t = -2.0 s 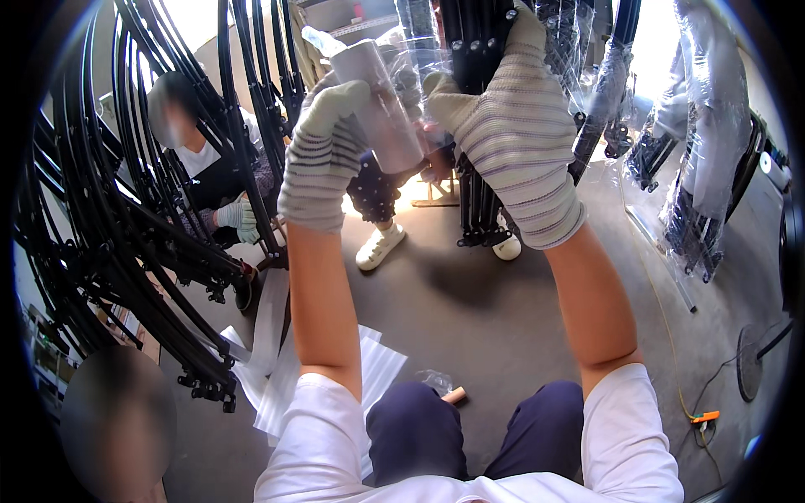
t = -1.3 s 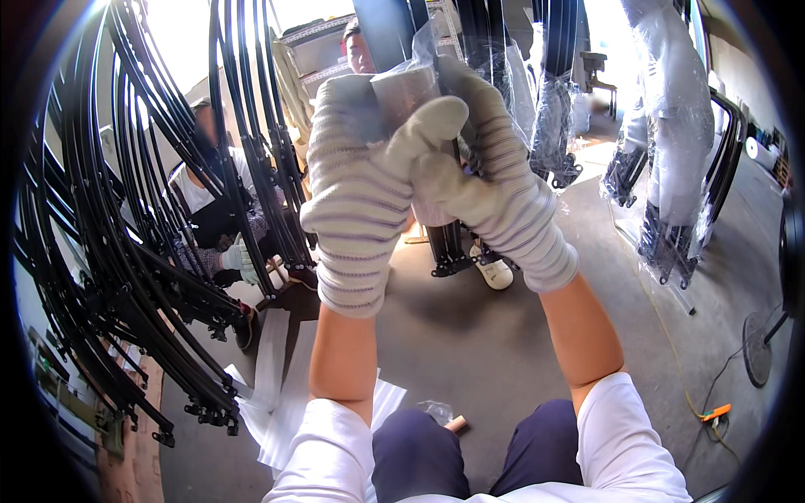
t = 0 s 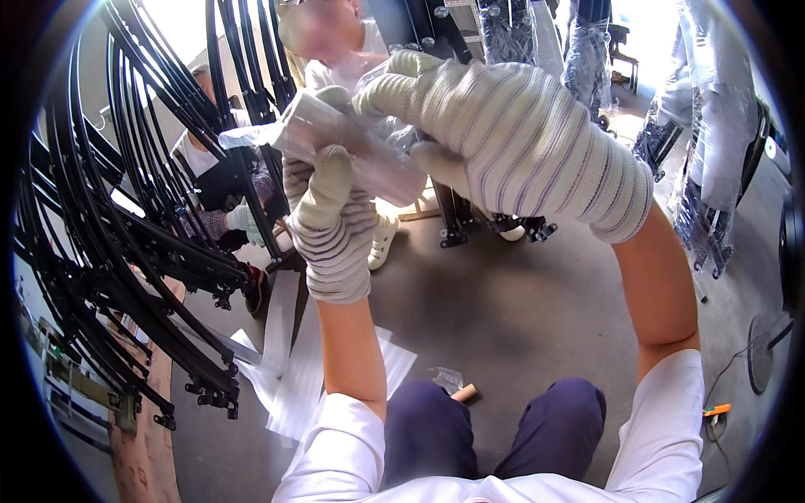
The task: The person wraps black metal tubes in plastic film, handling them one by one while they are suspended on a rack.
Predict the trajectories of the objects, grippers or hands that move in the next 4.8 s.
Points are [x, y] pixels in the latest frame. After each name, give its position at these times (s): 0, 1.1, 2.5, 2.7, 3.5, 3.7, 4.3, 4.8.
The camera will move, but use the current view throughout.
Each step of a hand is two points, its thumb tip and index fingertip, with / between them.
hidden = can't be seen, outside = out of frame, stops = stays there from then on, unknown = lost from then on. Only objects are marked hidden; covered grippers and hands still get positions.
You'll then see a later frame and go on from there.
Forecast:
roll of clear plastic film: [352, 151] [310, 128] outside outside [290, 80] [291, 124] [353, 158] [537, 194]
bundle of black metal tubes: [434, 44] [434, 44] [405, 76] [402, 60] [380, 79] [385, 70] [426, 87] [444, 118]
left hand: [329, 165]/[317, 129] [280, 159]/[281, 109] [412, 79]/[421, 64] [431, 75]/[437, 55] [279, 87]/[272, 80] [327, 116]/[296, 87] [348, 196]/[304, 138] [396, 138]/[431, 105]
right hand: [444, 137]/[394, 94] [378, 177]/[377, 103] outside [475, 18]/outside [276, 49]/[287, 24] [361, 52]/[364, 23] [396, 181]/[437, 23] [507, 195]/[514, 126]

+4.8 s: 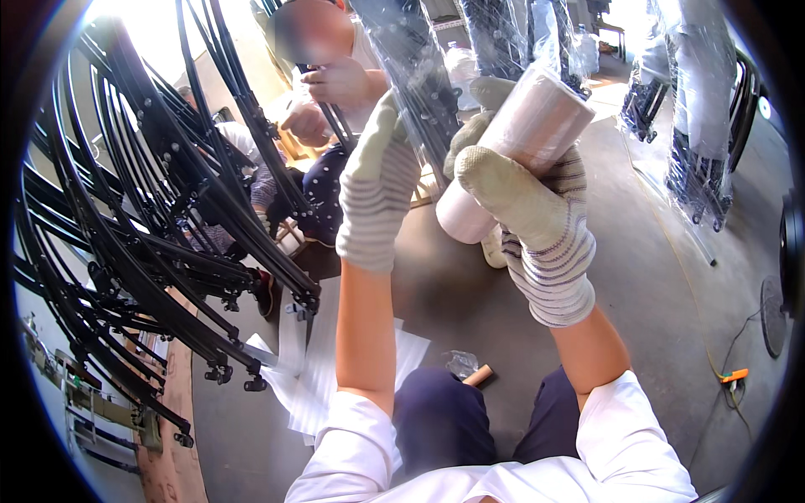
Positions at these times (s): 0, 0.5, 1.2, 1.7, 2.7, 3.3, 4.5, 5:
roll of clear plastic film: [516, 153] [473, 201] [416, 203] [437, 207] [481, 95] [304, 86] [507, 128] [542, 93]
bundle of black metal tubes: [421, 94] [445, 71] [417, 90] [407, 90] [377, 84] [363, 83] [417, 56] [436, 75]
left hand: [380, 119]/[412, 86] [400, 146]/[413, 113] [397, 149]/[389, 102] [431, 134]/[425, 79] [399, 139]/[398, 98] [349, 130]/[331, 109] outside outside
right hand: [482, 155]/[488, 93] [445, 229]/[473, 184] [397, 187]/[407, 170] [438, 193]/[454, 171] [439, 96]/[492, 77] [383, 85]/[361, 73] [469, 124]/[497, 75] [488, 79]/[521, 48]

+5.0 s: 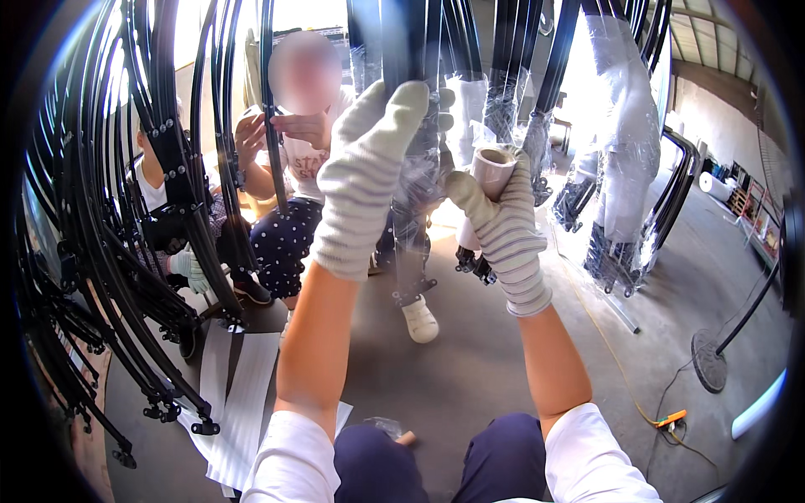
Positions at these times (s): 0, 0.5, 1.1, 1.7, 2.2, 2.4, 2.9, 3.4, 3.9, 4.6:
roll of clear plastic film: [485, 191] [465, 175] [443, 161] [419, 147] [445, 166] [426, 156] [400, 164] [452, 225] [523, 217] [454, 153]
bundle of black metal tubes: [413, 170] [419, 139] [454, 126] [450, 177] [402, 164] [380, 158] [337, 147] [345, 140] [388, 148] [373, 164]
left hand: [422, 106]/[424, 81] [424, 136]/[405, 99] [489, 192]/[470, 124] [433, 241]/[414, 208] [390, 206]/[405, 183] [357, 164]/[384, 156] [382, 203]/[369, 185] [387, 214]/[381, 178] [427, 237]/[422, 182] [356, 194]/[371, 168]
right hand: [447, 177]/[475, 152] [470, 145]/[469, 134] [431, 175]/[420, 133] [484, 142]/[425, 124] [428, 172]/[434, 140] [406, 169]/[426, 131] [377, 178]/[396, 140] [414, 236]/[464, 184] [468, 238]/[523, 187] [434, 180]/[486, 126]

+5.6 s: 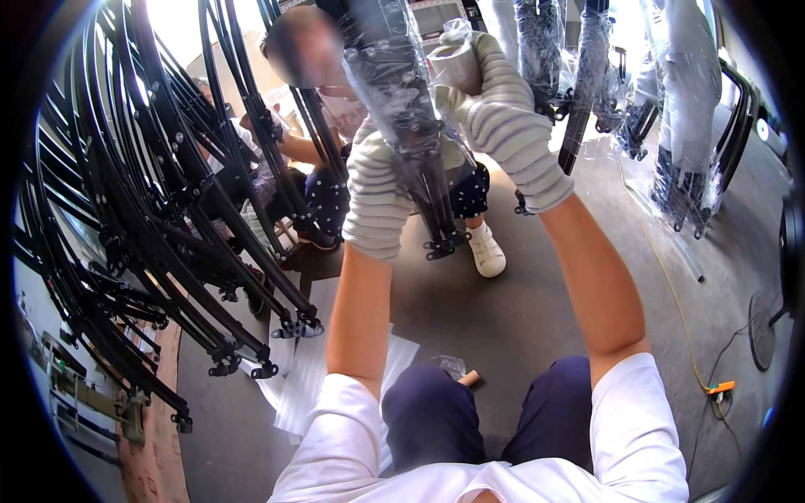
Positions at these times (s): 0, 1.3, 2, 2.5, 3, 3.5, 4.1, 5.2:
roll of clear plastic film: [455, 73] [385, 139] [291, 206] [368, 175] [360, 166] [357, 201] [376, 242] [530, 94]
bundle of black metal tubes: [396, 101] [437, 88] [342, 168] [412, 112] [415, 145] [381, 124] [410, 122] [454, 59]
bundle of black metal tubes: [541, 57] [536, 84] [416, 105] [511, 112] [494, 131] [517, 86] [503, 116] [512, 25]
left hand: [396, 124]/[408, 102] [424, 137]/[384, 114] [346, 186]/[322, 175] [426, 178]/[423, 169] [403, 169]/[374, 154] [421, 211]/[387, 182] [481, 236]/[422, 205] [557, 133]/[531, 108]
right hand: [435, 71]/[447, 44] [533, 144]/[500, 130] [384, 212]/[404, 77] [461, 208]/[484, 115] [464, 228]/[455, 115] [513, 165]/[483, 79] [528, 174]/[447, 114] [546, 79]/[494, 54]

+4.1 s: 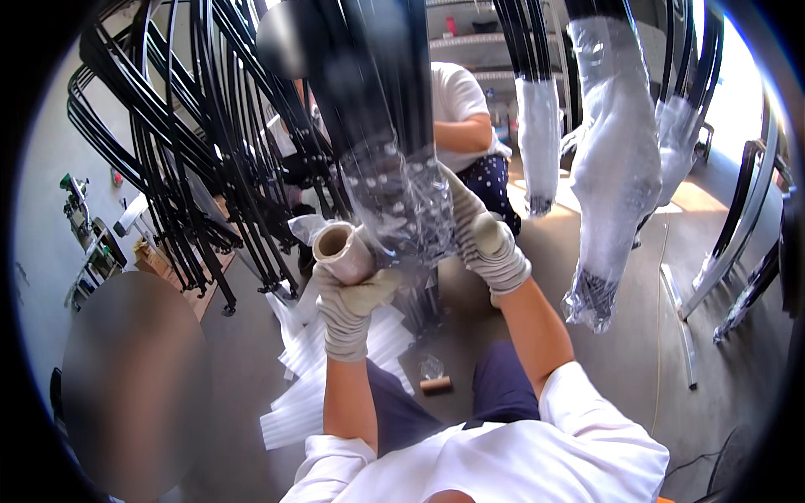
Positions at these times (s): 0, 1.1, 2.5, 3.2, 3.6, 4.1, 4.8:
roll of clear plastic film: [343, 254] [474, 189] hidden hidden [458, 177] [433, 188] [453, 220]
bundle of black metal tubes: [381, 201] [408, 170] [437, 182] [449, 175] [430, 170] [447, 165] [446, 158]
bundle of black metal tubes: [430, 207] [446, 154] [459, 165] [480, 171] [471, 178] [507, 189] [489, 156]
left hand: [390, 267]/[373, 244] [467, 222]/[445, 206] [403, 178]/[421, 155] [439, 207]/[440, 182] [437, 240]/[438, 208] [449, 214]/[435, 195] [456, 245]/[448, 208]
right hand: [439, 242]/[421, 191] [476, 184]/[468, 152] [517, 166]/[512, 156] [482, 136]/[460, 129] [479, 142]/[465, 128] [491, 202]/[521, 157] [467, 223]/[526, 168]

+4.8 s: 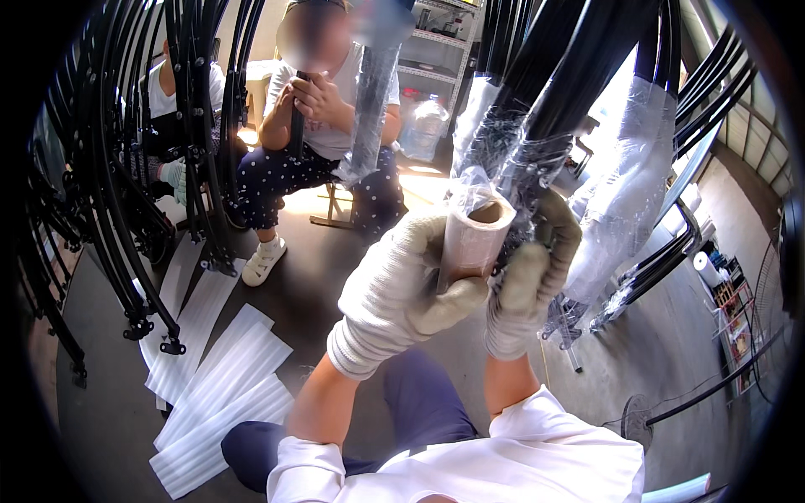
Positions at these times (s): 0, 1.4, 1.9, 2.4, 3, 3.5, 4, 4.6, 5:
roll of clear plastic film: [474, 241] [591, 244] hidden hidden [387, 173] [436, 239] [514, 282] [441, 243] [389, 216]
bundle of black metal tubes: [493, 157] [439, 140] [374, 148] [351, 138] [471, 131] [476, 138] [435, 154] [371, 155] [355, 183]
bundle of black metal tubes: [535, 170] [460, 171] [405, 186] [379, 188] [478, 161] [498, 157] [455, 179] [408, 183] [393, 205]
left hand: [479, 275]/[464, 223] [453, 145]/[468, 131] [350, 130]/[347, 111] [329, 140]/[355, 120] [361, 203]/[366, 145] [427, 291]/[419, 230] [427, 182]/[428, 150] [342, 230]/[336, 208] [389, 208]/[373, 181]
right hand: [514, 252]/[556, 192] [559, 270]/[581, 209] [413, 94]/[424, 69] [385, 144]/[428, 89] [448, 206]/[507, 159] [458, 241]/[492, 184] [488, 285]/[486, 259] [377, 183]/[361, 172] [406, 204]/[403, 180]

